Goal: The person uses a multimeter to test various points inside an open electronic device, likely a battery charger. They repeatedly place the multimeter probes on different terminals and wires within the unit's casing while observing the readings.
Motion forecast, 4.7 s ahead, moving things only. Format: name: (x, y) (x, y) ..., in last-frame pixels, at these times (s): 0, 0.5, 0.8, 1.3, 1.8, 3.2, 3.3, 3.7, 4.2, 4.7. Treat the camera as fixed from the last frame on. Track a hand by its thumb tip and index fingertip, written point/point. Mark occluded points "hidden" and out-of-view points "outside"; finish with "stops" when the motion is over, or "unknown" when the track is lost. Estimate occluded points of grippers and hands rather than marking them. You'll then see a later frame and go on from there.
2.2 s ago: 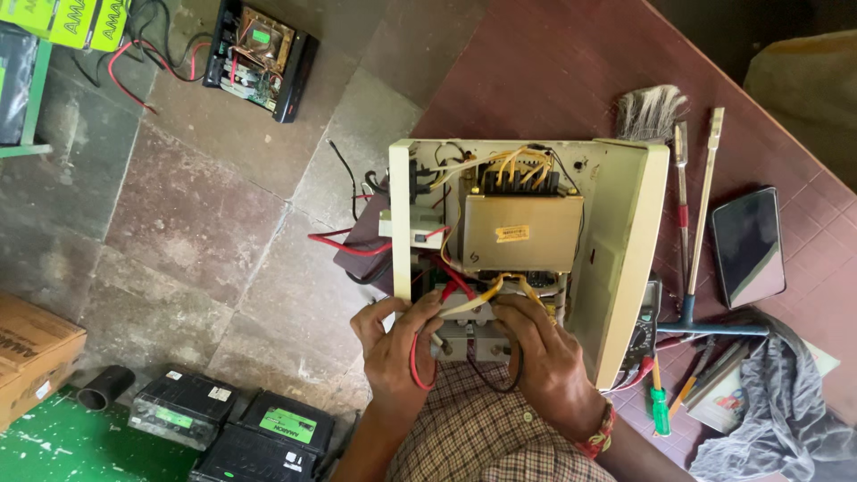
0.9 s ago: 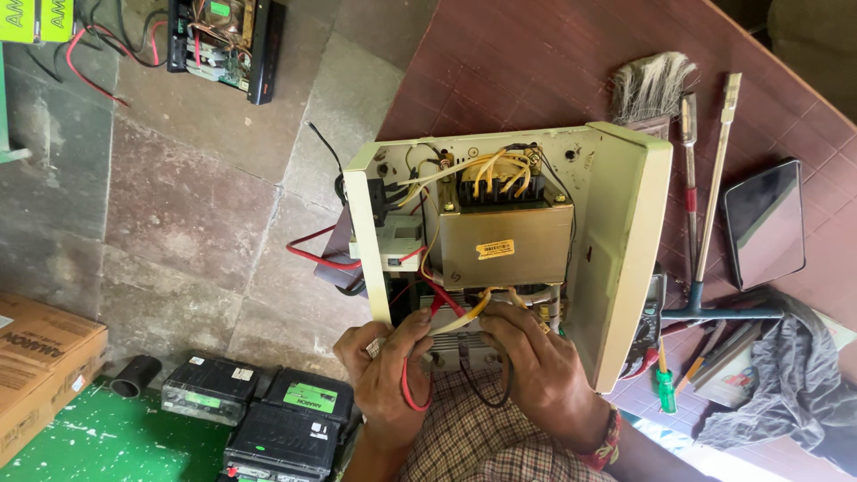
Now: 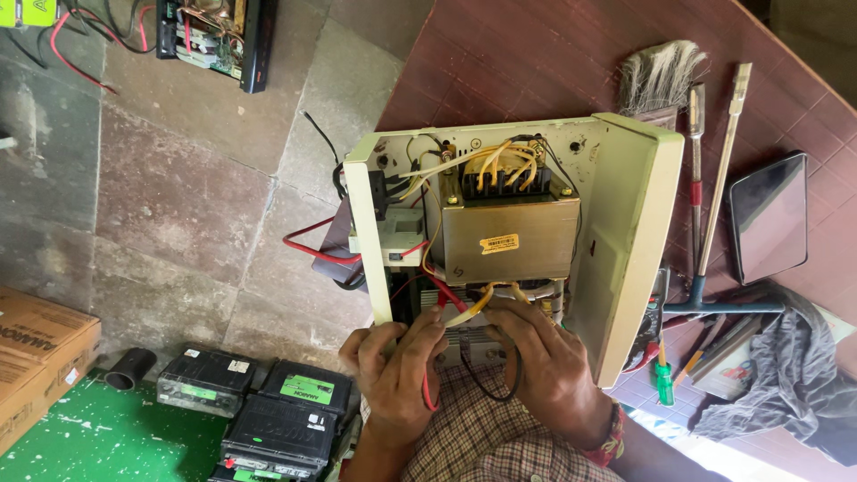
red test probe: (441, 303) (441, 304) (438, 307) (441, 314) (441, 321) (435, 306) stops

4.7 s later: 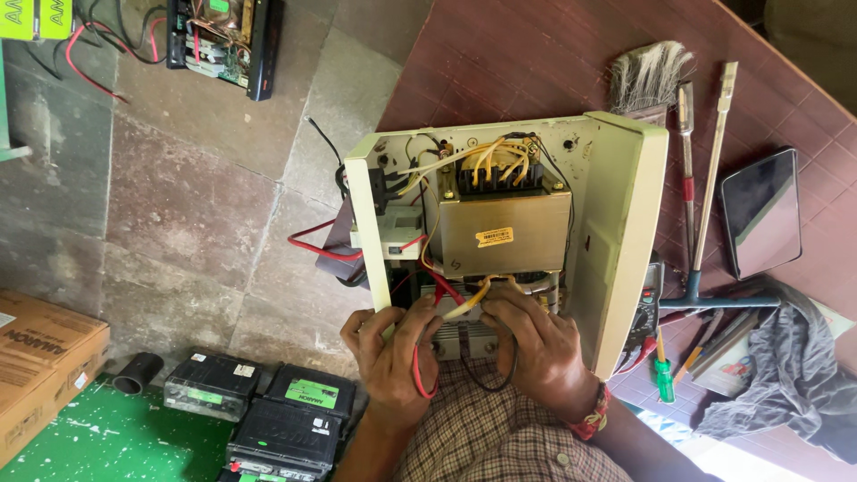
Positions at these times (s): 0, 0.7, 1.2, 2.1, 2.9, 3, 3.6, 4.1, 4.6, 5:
red test probe: (437, 296) (438, 298) (438, 298) (438, 296) (435, 294) (437, 294) (435, 293) (438, 291) (436, 315) (434, 357)
black test probe: (482, 303) (483, 302) (483, 302) (484, 303) (481, 300) (483, 302) (485, 299) (485, 296) (495, 321) (547, 404)
left hand: (441, 318)/(428, 306) (433, 326)/(429, 314) (435, 322)/(429, 314) (431, 320)/(428, 321) (430, 318)/(428, 320) (429, 321)/(429, 319) (427, 321)/(428, 317) (427, 318)/(431, 315) (431, 330)/(432, 335) (455, 393)/(469, 396)
right hand: (488, 321)/(495, 301) (494, 318)/(492, 305) (495, 319)/(493, 305) (492, 317)/(493, 306) (492, 313)/(492, 306) (494, 314)/(494, 306) (493, 315)/(494, 303) (496, 312)/(496, 302) (511, 333)/(515, 334) (537, 414)/(531, 423)

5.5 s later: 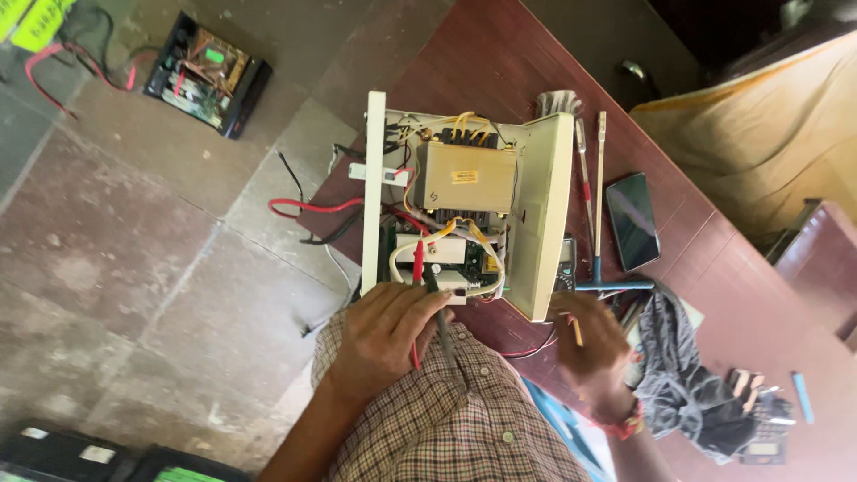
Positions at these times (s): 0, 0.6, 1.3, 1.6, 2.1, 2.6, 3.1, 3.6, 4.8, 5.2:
black digital multimeter: (565, 268) (578, 259) (511, 315) (445, 330) (458, 327) (459, 322) (456, 312) (458, 302) (504, 313) (536, 349)
red test probe: (418, 265) (423, 281) hidden hidden hidden hidden hidden hidden (449, 293) (410, 315)
black test probe: (434, 291) (435, 293) (433, 315) hidden hidden hidden hidden hidden (456, 347) (436, 330)
left hand: (446, 316)/(440, 293) (459, 319)/(449, 291) (430, 348)/(469, 278) (377, 339)/(438, 272) (400, 311)/(452, 266) (397, 310)/(458, 270) (400, 315)/(452, 264) (426, 327)/(446, 260) (515, 368)/(480, 293) (426, 371)/(451, 333)
right hand: (560, 307)/(559, 295) (541, 296)/(588, 251) (502, 359)/(555, 300) (470, 370)/(486, 330) (498, 352)/(469, 340) (492, 347)/(474, 332) (475, 337)/(478, 330) (483, 319)/(491, 323) (482, 352)/(492, 304) (559, 385)/(502, 337)

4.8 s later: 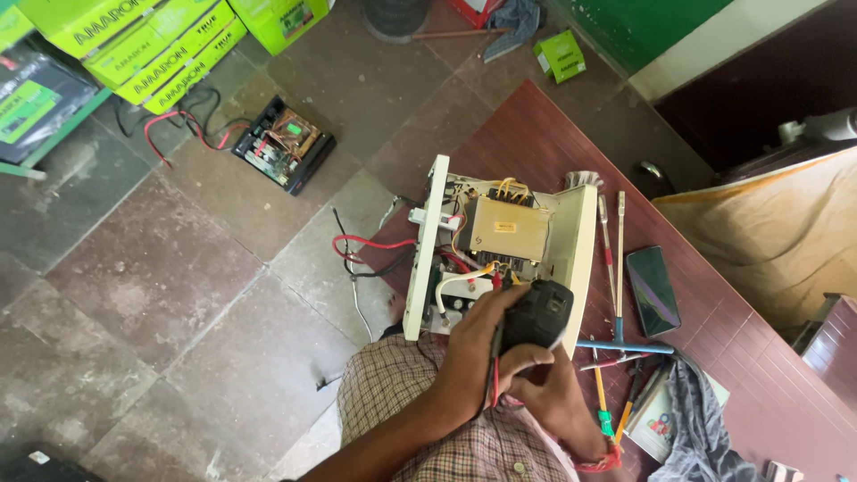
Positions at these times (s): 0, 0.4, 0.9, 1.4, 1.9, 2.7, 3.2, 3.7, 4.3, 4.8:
black digital multimeter: (536, 325) (567, 352) (565, 332) (526, 329) (513, 329) (483, 343) (465, 341) (421, 386) (453, 420) (466, 409)
red test probe: (497, 284) (461, 296) (411, 331) (453, 335) (487, 287) (449, 285) (447, 282) (463, 311) (451, 373) (487, 378)
black test probe: (497, 335) (482, 314) (441, 331) (480, 342) (440, 303) (464, 344) hidden hidden hidden hidden
left hand: (552, 358)/(523, 288) (463, 361)/(499, 311) (436, 384)/(462, 331) (475, 379)/(496, 336) (459, 329)/(462, 321) (464, 346)/(463, 328) (481, 360)/(441, 330) (355, 366)/(405, 321) (433, 445)/(435, 351) (478, 440)/(449, 359)
right hand: (506, 377)/(517, 335) (591, 384)/(533, 346) (607, 339)/(520, 321) (535, 370)/(497, 312) (516, 359)/(490, 323) (473, 377)/(472, 307) (458, 381)/(475, 311) (484, 359)/(468, 344) (482, 410)/(466, 370) (491, 406)/(490, 358)

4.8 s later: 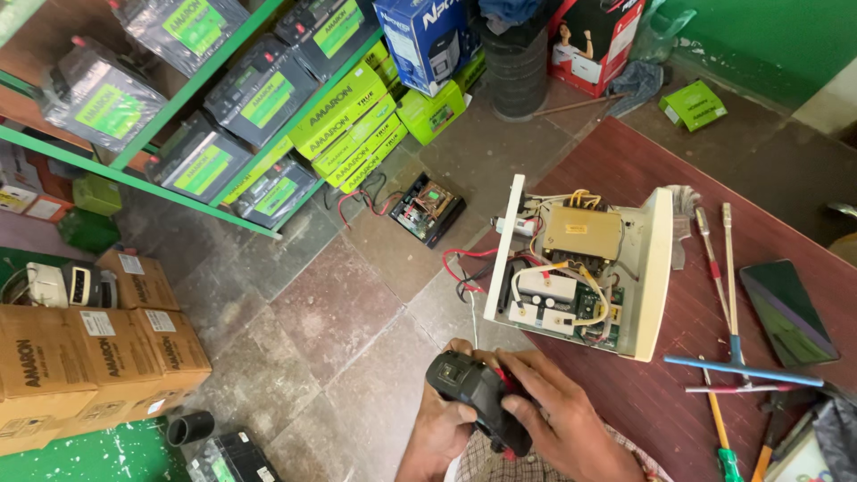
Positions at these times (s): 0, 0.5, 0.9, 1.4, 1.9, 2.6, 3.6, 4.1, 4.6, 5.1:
black digital multimeter: (478, 399) (489, 397) (493, 403) (482, 385) (571, 375) (712, 352) (688, 333) (679, 324) stops
open cream inverter unit with transformer: (578, 268) (578, 268) (578, 268) (578, 268) (578, 268) (578, 268) (578, 268) (569, 275) (564, 269) (563, 260)
left hand: (473, 415)/(470, 356) (504, 425)/(476, 370) (506, 425)/(485, 377) (472, 366)/(466, 346) (516, 395)/(519, 361) (493, 378)/(489, 366) (490, 381)/(485, 372) (490, 354)/(470, 336) (483, 324)/(480, 311) (482, 319)/(480, 317)
right hand: (508, 405)/(505, 356) (499, 428)/(506, 366) (497, 429)/(505, 377) (481, 438)/(515, 349) (574, 436)/(597, 343) (683, 366)/(748, 340) (656, 353)/(730, 333) (636, 317)/(662, 297) (625, 314)/(660, 292) (627, 310)/(658, 292)

